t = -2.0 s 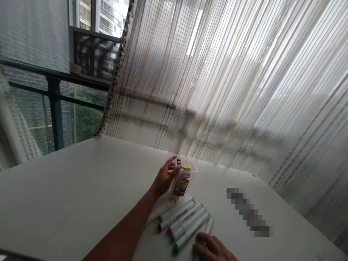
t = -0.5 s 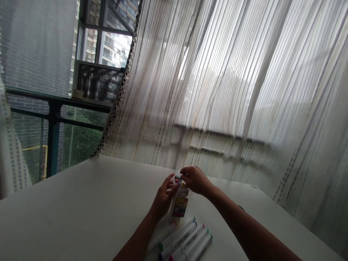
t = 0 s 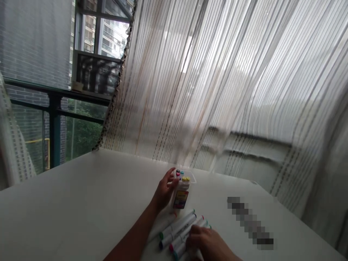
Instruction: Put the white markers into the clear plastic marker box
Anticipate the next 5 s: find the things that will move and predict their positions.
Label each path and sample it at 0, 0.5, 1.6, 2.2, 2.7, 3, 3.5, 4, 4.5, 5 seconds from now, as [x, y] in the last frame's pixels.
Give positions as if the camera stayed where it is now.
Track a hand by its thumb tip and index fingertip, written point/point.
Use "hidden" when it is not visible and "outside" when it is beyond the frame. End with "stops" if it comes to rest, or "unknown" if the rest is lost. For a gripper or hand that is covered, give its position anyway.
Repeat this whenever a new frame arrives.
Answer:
white marker with green cap: [196, 244] [217, 201] hidden [183, 176] [182, 177] [182, 176] [182, 174] [181, 172] hidden hidden
right hand: [196, 249]/[190, 248] [213, 204]/[208, 203] [182, 173]/[177, 176] [185, 170]/[180, 172] [185, 172]/[178, 170] [185, 171]/[179, 170] [182, 174]/[179, 177] [180, 175]/[175, 170] [182, 174]/[176, 172] [185, 175]/[178, 176]

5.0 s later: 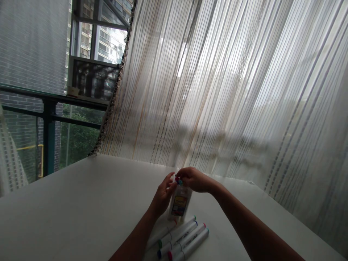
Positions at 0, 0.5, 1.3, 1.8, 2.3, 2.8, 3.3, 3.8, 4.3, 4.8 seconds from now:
right hand: [183, 178]/[175, 180] [185, 180]/[178, 179] [183, 170]/[184, 174] [183, 173]/[182, 177] [185, 181]/[186, 186] [182, 183]/[185, 189] [182, 180]/[180, 184] [189, 177]/[187, 181] [187, 181]/[184, 182] [186, 177]/[182, 182]

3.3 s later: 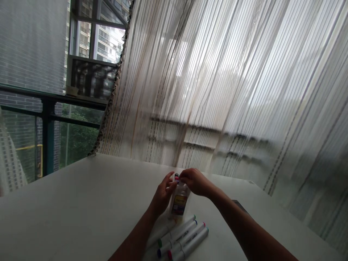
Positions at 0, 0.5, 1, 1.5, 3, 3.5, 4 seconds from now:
left hand: [175, 181]/[175, 172] [175, 180]/[174, 171] [174, 180]/[174, 171] [175, 180]/[174, 172] [172, 202]/[167, 182] [168, 187]/[166, 179] [172, 184]/[177, 186]
right hand: [181, 179]/[179, 183] [188, 176]/[186, 179] [186, 179]/[183, 181] [185, 176]/[181, 181] unknown

